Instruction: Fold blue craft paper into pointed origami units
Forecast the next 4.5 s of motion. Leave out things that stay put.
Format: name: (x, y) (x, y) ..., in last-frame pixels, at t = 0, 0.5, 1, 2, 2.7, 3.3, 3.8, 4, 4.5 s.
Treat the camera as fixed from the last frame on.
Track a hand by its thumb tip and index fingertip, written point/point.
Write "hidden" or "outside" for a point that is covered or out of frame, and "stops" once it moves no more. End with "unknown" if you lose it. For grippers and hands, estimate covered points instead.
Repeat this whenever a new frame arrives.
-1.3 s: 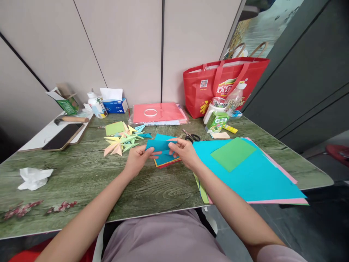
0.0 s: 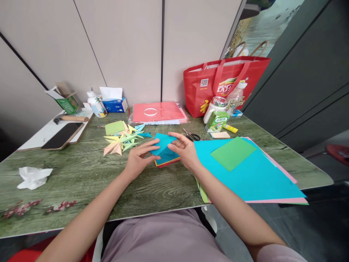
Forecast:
creased blue craft paper: (162, 146) (165, 144) (162, 148) (152, 140) stops
left hand: (160, 158)/(161, 148) (159, 157)/(166, 152) (162, 157)/(161, 141) (157, 151)/(153, 139) (157, 150)/(153, 137) (156, 150)/(153, 137) stops
right hand: (169, 146)/(170, 134) (170, 145)/(172, 132) (167, 147)/(165, 143) (163, 153)/(164, 144) (164, 153)/(164, 143) (166, 149)/(165, 142) (193, 140)/(190, 133) (191, 140)/(192, 138) (189, 139)/(193, 137)

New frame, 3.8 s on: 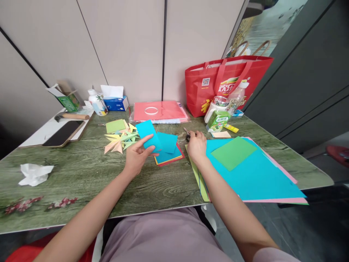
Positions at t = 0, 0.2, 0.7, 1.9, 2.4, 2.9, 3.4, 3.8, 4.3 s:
creased blue craft paper: (154, 139) (154, 139) (154, 138) (140, 133) (143, 133) stops
black-handled scissors: (188, 135) (188, 135) (188, 134) (165, 151) (163, 154) stops
left hand: (155, 148)/(152, 135) (155, 148)/(153, 136) (154, 148)/(153, 136) (144, 140)/(140, 128) (147, 142)/(145, 130) stops
right hand: (193, 140)/(191, 133) (191, 139)/(192, 138) (189, 138)/(193, 137) (160, 158)/(158, 153) (159, 164)/(155, 157) stops

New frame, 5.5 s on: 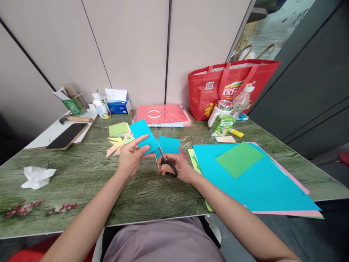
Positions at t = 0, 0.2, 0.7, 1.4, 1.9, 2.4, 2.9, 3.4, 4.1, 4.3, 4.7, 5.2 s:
creased blue craft paper: (148, 139) (147, 138) (154, 144) (156, 147) (150, 148) (141, 145) (145, 148) (156, 154) (167, 143) (164, 144) stops
black-handled scissors: (166, 160) (169, 155) (188, 144) (192, 133) (189, 136) stops
stack of small colored paper squares: (171, 150) (171, 150) (171, 150) (171, 150) (171, 150) (160, 159) (171, 151) (170, 162) stops
left hand: (151, 147)/(148, 135) (149, 146)/(147, 134) (152, 148)/(141, 125) (155, 153)/(154, 136) (146, 151)/(146, 133) (145, 141)/(149, 137) (148, 143)/(154, 140) (159, 154)/(160, 152) (163, 161)/(164, 143) (162, 159)/(164, 145) (162, 160)/(163, 151) (159, 157)/(161, 153)
right hand: (160, 167)/(160, 166) (162, 161)/(163, 161) (183, 136)/(188, 137) (188, 145)/(189, 136) (166, 164)/(163, 155) (170, 159)/(164, 158) (160, 169)/(159, 165) (169, 160)/(160, 159) (175, 148)/(171, 146) (171, 152)/(167, 150) (168, 156)/(166, 156) (166, 157)/(169, 155)

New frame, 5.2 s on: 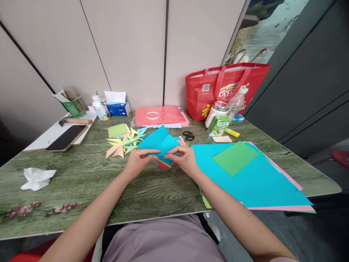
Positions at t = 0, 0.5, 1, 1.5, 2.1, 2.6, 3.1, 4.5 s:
left hand: (158, 157)/(160, 153) (157, 154)/(157, 152) (156, 152)/(154, 151) (157, 153)/(153, 146) (160, 154)/(159, 150) (162, 157)/(163, 152) (160, 155)/(160, 151) (156, 151)/(154, 150)
right hand: (165, 157)/(168, 155) (165, 156)/(168, 154) (165, 155)/(168, 154) (164, 156)/(167, 152) (162, 159)/(168, 151) (165, 156)/(167, 149) (165, 153)/(163, 151) (186, 141)/(189, 136)

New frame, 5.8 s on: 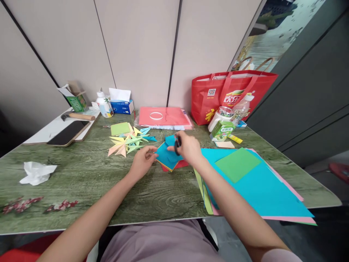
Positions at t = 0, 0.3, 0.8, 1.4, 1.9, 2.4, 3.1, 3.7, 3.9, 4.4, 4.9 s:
creased blue craft paper: (167, 151) (159, 147) (169, 156) (166, 167) (166, 168) (166, 169) (163, 150) (164, 145) (161, 144) (164, 145) (166, 146)
black-handled scissors: (178, 144) (174, 145) (192, 147) (181, 178) (181, 179) (182, 180) (199, 139) stops
left hand: (160, 155)/(158, 151) (156, 149)/(149, 137) (158, 151)/(158, 150) (160, 154)/(160, 157) (160, 154)/(159, 158) (160, 154)/(159, 158) (157, 148)/(156, 150) (157, 153)/(161, 150) (154, 152)/(160, 148) (161, 154)/(149, 133) (161, 152)/(163, 147)
right hand: (171, 148)/(174, 139) (170, 146)/(171, 141) (192, 148)/(179, 146) (167, 177)/(162, 172) (168, 180)/(171, 177) (169, 178)/(171, 178) (195, 144)/(201, 137) unknown

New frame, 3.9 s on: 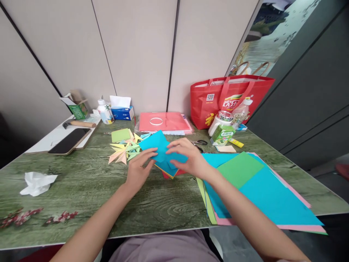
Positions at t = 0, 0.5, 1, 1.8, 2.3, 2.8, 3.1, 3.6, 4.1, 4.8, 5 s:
creased blue craft paper: (161, 151) (164, 152) (166, 153) (164, 156) (165, 156) (165, 156) (167, 157) (168, 160) stops
left hand: (155, 159)/(160, 156) (162, 161)/(149, 140) (162, 159)/(163, 154) (160, 159)/(158, 156) (160, 159)/(158, 155) (160, 159)/(158, 154) (162, 160)/(159, 154) (162, 161)/(163, 159) stops
right hand: (172, 157)/(168, 152) (171, 158)/(168, 158) (164, 163)/(165, 157) (168, 158)/(164, 156) (165, 160)/(167, 154) (164, 160)/(171, 148) (164, 160)/(169, 155) (165, 162)/(167, 157) stops

